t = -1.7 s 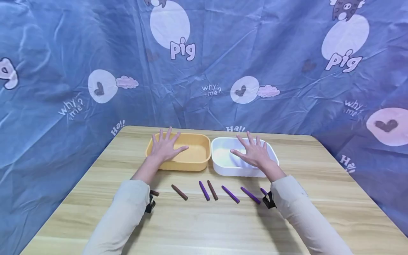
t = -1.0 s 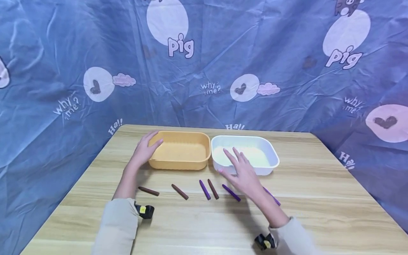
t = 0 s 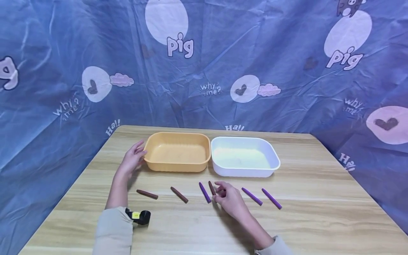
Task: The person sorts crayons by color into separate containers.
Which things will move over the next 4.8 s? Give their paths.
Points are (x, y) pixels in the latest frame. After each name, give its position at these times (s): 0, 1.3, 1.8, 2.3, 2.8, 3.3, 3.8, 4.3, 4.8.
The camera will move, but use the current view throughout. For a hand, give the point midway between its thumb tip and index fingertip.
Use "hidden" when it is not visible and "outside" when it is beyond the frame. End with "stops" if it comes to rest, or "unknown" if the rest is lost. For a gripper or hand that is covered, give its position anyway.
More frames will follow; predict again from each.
brown crayon: (212, 190) (214, 188) (213, 175) (206, 161) (193, 151) (181, 148) (178, 152) (175, 156) (175, 159)
right hand: (218, 192) (220, 194) (220, 181) (214, 164) (201, 154) (189, 149) (186, 152) (184, 158) (184, 160)

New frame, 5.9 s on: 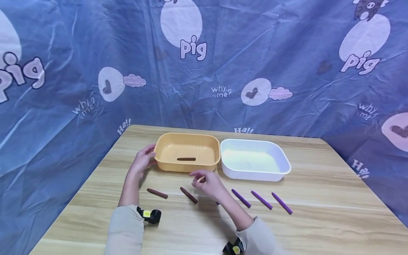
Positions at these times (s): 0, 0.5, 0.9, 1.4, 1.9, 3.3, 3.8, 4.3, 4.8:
brown crayon: (189, 195) (189, 195) (188, 196) (188, 196) (188, 193) (190, 155) (185, 153) (187, 155) (188, 160)
right hand: (194, 182) (195, 195) (193, 201) (194, 202) (196, 199) (197, 158) (192, 156) (195, 157) (196, 161)

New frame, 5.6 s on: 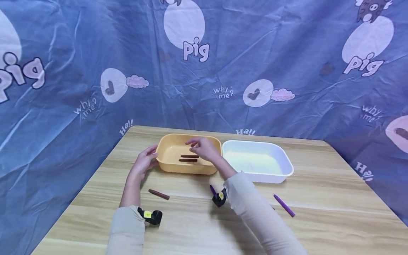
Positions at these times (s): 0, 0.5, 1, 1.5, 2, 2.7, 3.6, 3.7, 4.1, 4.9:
brown crayon: (159, 194) (159, 194) (159, 194) (159, 194) (159, 193) (165, 186) (187, 151) (189, 149) (190, 145) (190, 149)
right hand: (191, 149) (172, 176) (166, 192) (165, 197) (165, 199) (173, 190) (196, 154) (196, 151) (198, 147) (198, 150)

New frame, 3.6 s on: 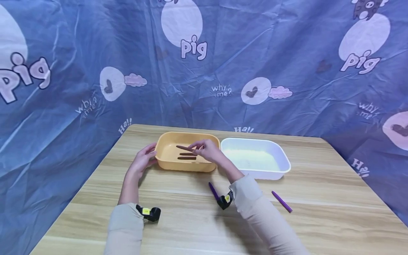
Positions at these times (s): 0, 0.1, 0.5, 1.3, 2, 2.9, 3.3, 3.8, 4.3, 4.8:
left hand: (157, 149) (157, 149) (158, 149) (158, 148) (158, 148) (157, 146) (178, 140) (212, 169) (215, 184) (212, 187)
right hand: (194, 151) (195, 149) (197, 144) (197, 148) (196, 150) (212, 143) (262, 145) (290, 157) stops

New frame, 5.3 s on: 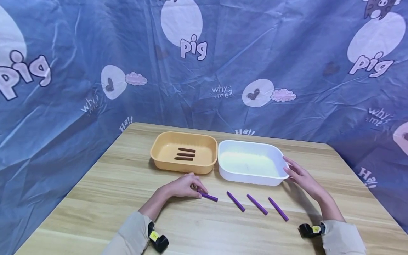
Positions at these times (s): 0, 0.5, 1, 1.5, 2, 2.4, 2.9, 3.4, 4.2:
purple crayon: (209, 197) (214, 199) (218, 197) (225, 187) (233, 178) (240, 173) (251, 165) (255, 164) (249, 170)
left hand: (208, 197) (212, 201) (216, 199) (224, 190) (232, 180) (239, 175) (251, 166) (254, 166) (250, 171)

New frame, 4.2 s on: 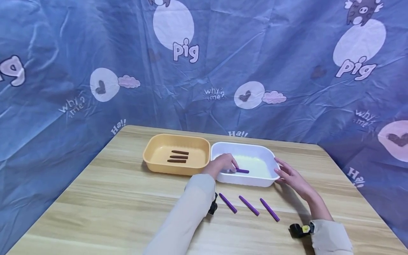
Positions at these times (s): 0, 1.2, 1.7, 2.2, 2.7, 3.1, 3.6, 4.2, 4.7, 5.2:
purple crayon: (228, 203) (228, 203) (229, 204) (229, 205) (228, 204) (230, 201) (234, 190) (241, 172) (243, 163) (243, 163)
left hand: (242, 172) (236, 187) (230, 200) (227, 202) (227, 206) (229, 203) (232, 192) (240, 174) (242, 164) (243, 164)

